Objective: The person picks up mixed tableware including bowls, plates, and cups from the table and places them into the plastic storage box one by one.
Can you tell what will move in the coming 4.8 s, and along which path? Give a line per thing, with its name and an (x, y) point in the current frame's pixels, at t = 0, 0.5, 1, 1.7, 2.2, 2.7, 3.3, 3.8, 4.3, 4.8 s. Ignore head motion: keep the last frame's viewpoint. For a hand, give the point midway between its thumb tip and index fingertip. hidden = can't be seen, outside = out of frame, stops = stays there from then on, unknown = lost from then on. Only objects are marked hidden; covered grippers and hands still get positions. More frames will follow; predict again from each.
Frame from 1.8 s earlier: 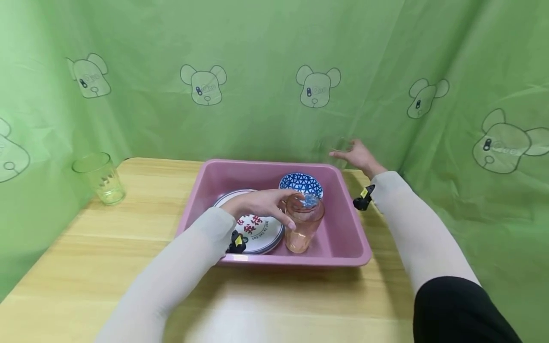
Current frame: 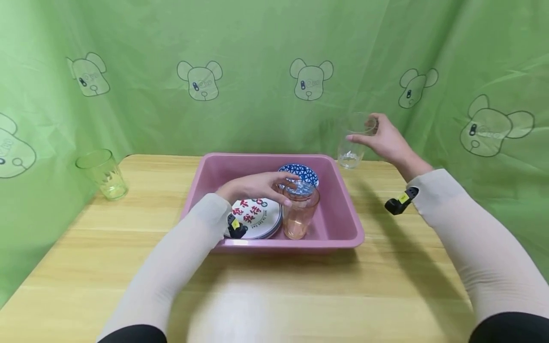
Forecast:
clear colorless glass: (354, 142) (357, 139) (349, 137) (331, 140) (314, 142) (306, 149) (304, 161) (305, 168) (304, 177) (303, 182)
left hand: (308, 190) (307, 176) (309, 150) (311, 123) (315, 120) (315, 126) (314, 138) (315, 145) (315, 155) (315, 164)
right hand: (372, 125) (376, 122) (369, 120) (352, 119) (337, 120) (328, 126) (327, 139) (327, 146) (325, 156) (325, 164)

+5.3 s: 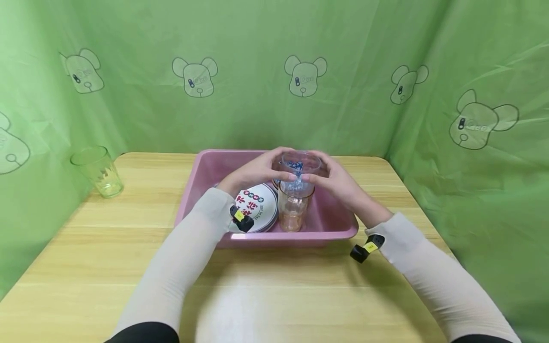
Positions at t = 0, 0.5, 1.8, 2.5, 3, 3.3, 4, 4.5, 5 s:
left hand: (310, 164) (309, 168) (308, 173) (295, 169) (268, 159) (241, 153) (183, 145) (157, 151) (141, 159)
right hand: (316, 164) (317, 169) (318, 173) (337, 164) (352, 170) (352, 177) (346, 183) (346, 189) (346, 190)

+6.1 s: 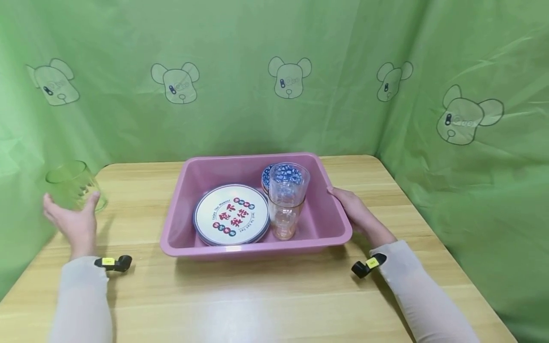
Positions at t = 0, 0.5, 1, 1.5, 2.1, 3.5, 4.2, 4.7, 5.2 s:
green tinted glass: (76, 187) (77, 186) (77, 186) (80, 185) (88, 186) (101, 159) (124, 141) (145, 132) (164, 127)
left hand: (89, 191) (87, 188) (90, 186) (94, 184) (104, 186) (117, 159) (139, 142) (162, 133) (181, 127)

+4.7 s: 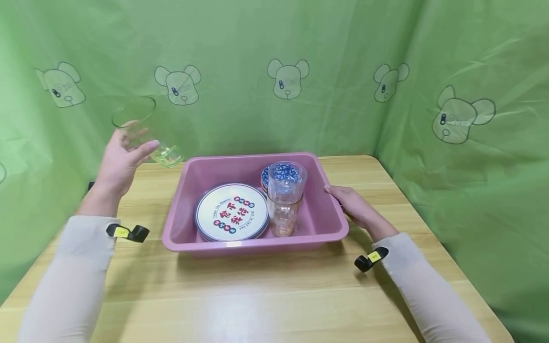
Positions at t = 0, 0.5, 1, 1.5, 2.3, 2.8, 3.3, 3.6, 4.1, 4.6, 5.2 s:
green tinted glass: (149, 131) (167, 126) (189, 125) (210, 122) (249, 125) (270, 127) (279, 130) (284, 135) (288, 146) (287, 158) (287, 169)
left hand: (165, 133) (183, 127) (204, 124) (223, 121) (262, 123) (282, 125) (290, 129) (293, 132) (298, 141) (297, 148) (297, 161)
right hand: (336, 191) (339, 181) (337, 152) (323, 129) (308, 109) (300, 104) (300, 107) (305, 110) (310, 122) (309, 135) (309, 151)

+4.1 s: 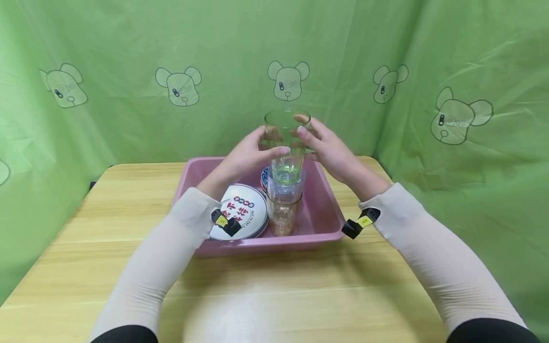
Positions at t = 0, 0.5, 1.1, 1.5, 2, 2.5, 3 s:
green tinted glass: (287, 147) (287, 158) (286, 169) stops
left hand: (297, 142) (296, 148) (296, 161) (297, 163) (295, 166) (273, 165) (244, 166)
right hand: (308, 122) (307, 136) (308, 151) (308, 155) (308, 156) (315, 161) (325, 162)

